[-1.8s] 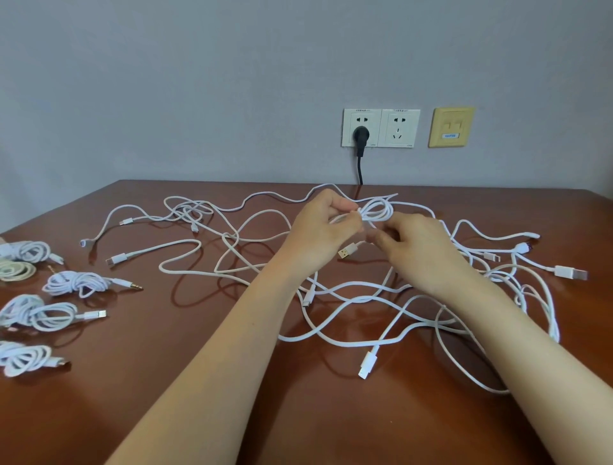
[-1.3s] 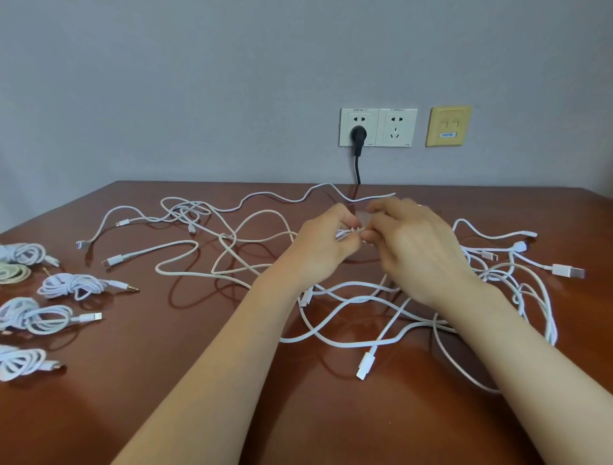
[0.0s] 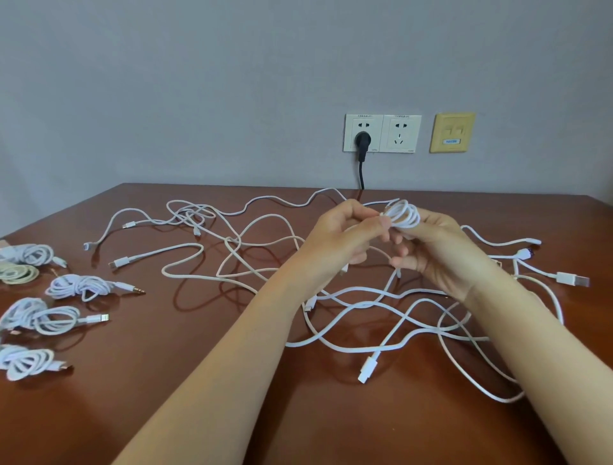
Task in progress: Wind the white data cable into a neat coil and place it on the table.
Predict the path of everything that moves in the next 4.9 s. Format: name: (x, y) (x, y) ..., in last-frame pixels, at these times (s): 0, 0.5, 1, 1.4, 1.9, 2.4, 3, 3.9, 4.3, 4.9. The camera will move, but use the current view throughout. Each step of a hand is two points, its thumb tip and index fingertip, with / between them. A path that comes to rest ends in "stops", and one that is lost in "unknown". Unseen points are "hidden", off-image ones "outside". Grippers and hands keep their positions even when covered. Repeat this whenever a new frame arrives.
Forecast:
thin white USB data cable: (399, 216) (356, 218) (354, 219) (356, 226) (374, 218) (371, 211) (373, 215) (377, 227) (385, 239) (388, 238)
left hand: (382, 222)/(376, 224) (357, 205)/(369, 213) (355, 209)/(378, 210) (354, 216)/(370, 220) (366, 218)/(370, 230) (373, 217)/(369, 219) (370, 217)/(372, 227) (368, 228)/(377, 230) (380, 240)/(388, 234) (382, 237)/(399, 228)
right hand: (382, 219)/(381, 225) (375, 216)/(367, 220) (372, 212)/(365, 214) (376, 214)/(375, 210) (378, 212)/(394, 204) (382, 205)/(382, 203) (380, 201)/(385, 212) (377, 232)/(379, 237) (378, 242)/(394, 242) (381, 228)/(382, 235)

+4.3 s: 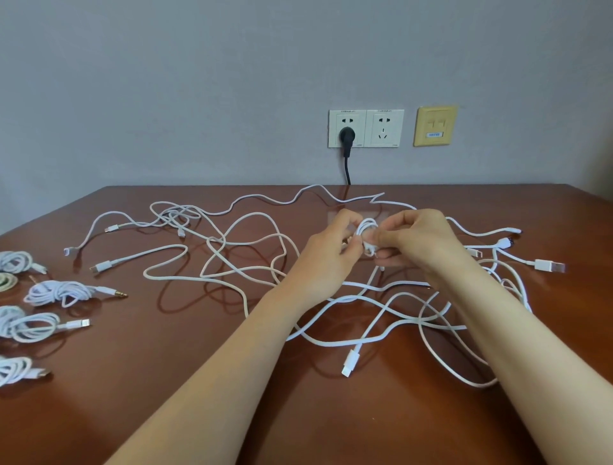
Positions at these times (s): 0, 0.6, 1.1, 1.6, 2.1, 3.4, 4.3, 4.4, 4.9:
thin white USB data cable: (366, 233) (369, 232) (368, 228) (360, 221) (370, 215) (333, 203) (152, 206) (138, 211) (131, 253)
thick white data cable: (202, 279) (202, 279) (202, 279) (202, 279) (202, 279) (202, 279) (202, 279) (202, 279) (186, 251)
left hand: (361, 235)/(369, 228) (362, 231)/(378, 222) (364, 225)/(361, 223) (352, 218)/(358, 220) (365, 218)/(362, 215) (325, 199)/(333, 196) (120, 189)/(119, 192) (102, 198)/(104, 184) (84, 246)/(117, 243)
right hand: (359, 236)/(375, 235) (362, 223)/(364, 229) (365, 225)/(365, 227) (359, 220)/(353, 217) (364, 216)/(363, 210) (338, 220)/(328, 211) (177, 209)/(161, 192) (156, 216)/(134, 204) (137, 250)/(120, 240)

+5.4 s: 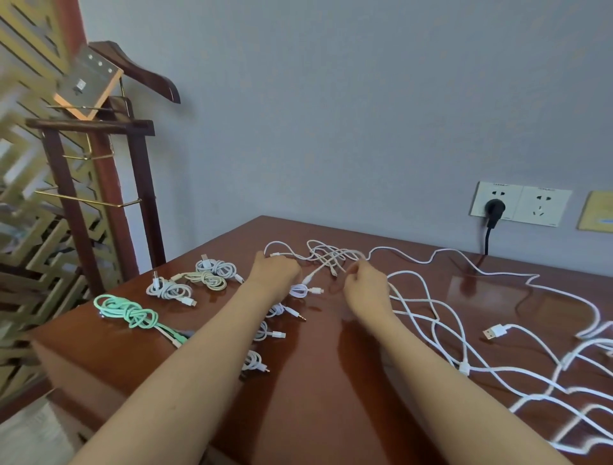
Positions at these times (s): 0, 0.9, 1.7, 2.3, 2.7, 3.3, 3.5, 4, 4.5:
thin white USB data cable: (300, 290) (276, 292) stops
thick white data cable: (356, 271) (444, 223) (522, 234) (498, 293) (480, 315) (508, 334) (512, 340) (514, 349) (483, 305)
left hand: (278, 274)/(297, 279) (415, 204)/(426, 219) (487, 187)/(503, 200) (473, 257)/(502, 267) (440, 275)/(457, 285) (491, 306)/(505, 322) (498, 311)/(514, 333) (523, 323)/(523, 341) (466, 288)/(470, 296)
right hand: (359, 276)/(353, 271) (440, 246)/(456, 234) (534, 280)/(568, 306) (522, 298)/(531, 310) (503, 307)/(504, 314) (511, 298)/(519, 296) (511, 300)/(527, 304) (513, 295)/(531, 306) (492, 315)/(498, 323)

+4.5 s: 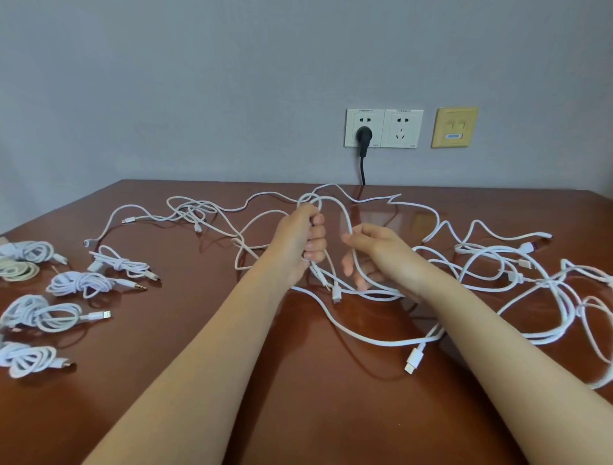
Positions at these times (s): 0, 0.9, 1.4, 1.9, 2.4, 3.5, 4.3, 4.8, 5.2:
thick white data cable: (319, 225) (330, 227) (321, 232) (303, 227) (290, 222) (351, 236) (326, 222) (358, 235) (356, 239)
left hand: (318, 214)/(316, 220) (340, 212)/(348, 230) (327, 215)/(331, 237) (306, 200)/(311, 211) (286, 192)/(297, 205) (347, 185)/(367, 240) (341, 196)/(340, 219) (375, 230)/(363, 254) (377, 230)/(364, 258)
right hand: (340, 236)/(344, 242) (341, 239)/(339, 247) (323, 242)/(339, 256) (325, 245)/(339, 262) (347, 240)/(353, 246) (354, 214)/(372, 212) (374, 213)/(386, 247) (386, 186)/(400, 221) (369, 193)/(385, 226)

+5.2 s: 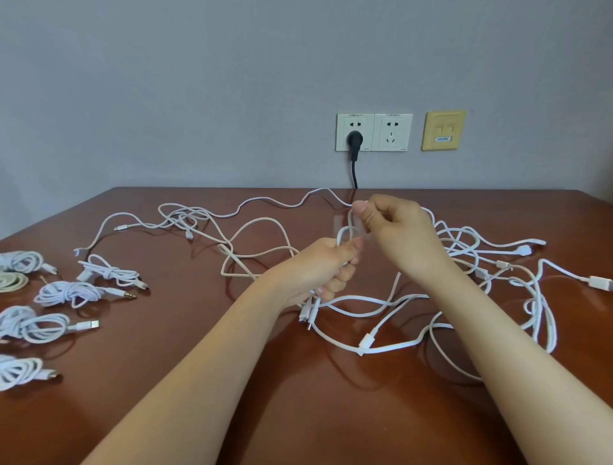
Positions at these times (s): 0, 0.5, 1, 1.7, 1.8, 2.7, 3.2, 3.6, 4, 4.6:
thick white data cable: (344, 244) (340, 237) (347, 235) (317, 221) (323, 221) (301, 224) (266, 234) (296, 240) (320, 260) (343, 255)
left hand: (364, 234)/(352, 262) (340, 208)/(346, 250) (363, 220)/(362, 252) (321, 199)/(332, 223) (329, 202)/(335, 233) (294, 190)/(309, 200) (256, 188)/(270, 197) (304, 200)/(317, 217) (340, 217)/(352, 249) (365, 275)/(366, 276)
right hand: (355, 197)/(372, 230) (357, 217)/(364, 241) (374, 196)/(377, 215) (341, 221)/(335, 212) (344, 222)/(336, 218) (334, 248)/(322, 240) (325, 247)/(301, 241) (322, 250)/(328, 244) (338, 265)/(351, 238) (346, 253)/(349, 237)

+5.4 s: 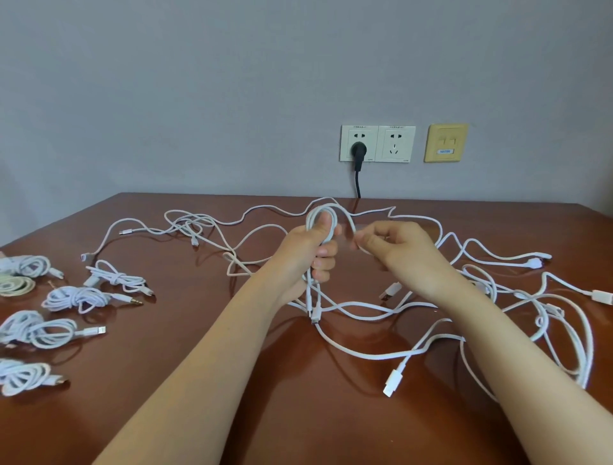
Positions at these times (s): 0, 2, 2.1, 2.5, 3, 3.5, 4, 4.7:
thick white data cable: (321, 235) (349, 278) (366, 271) (392, 312) (389, 235) (346, 223) (334, 219) (332, 213)
left hand: (331, 208)/(340, 234) (358, 264)/(359, 288) (357, 268)/(359, 288) unknown
right hand: (355, 229)/(352, 249) (367, 229)/(387, 266) (367, 229)/(386, 262) (330, 254)/(361, 273) (377, 229)/(374, 247) (353, 245)/(347, 232) (372, 269)/(338, 226) (358, 225)/(365, 212)

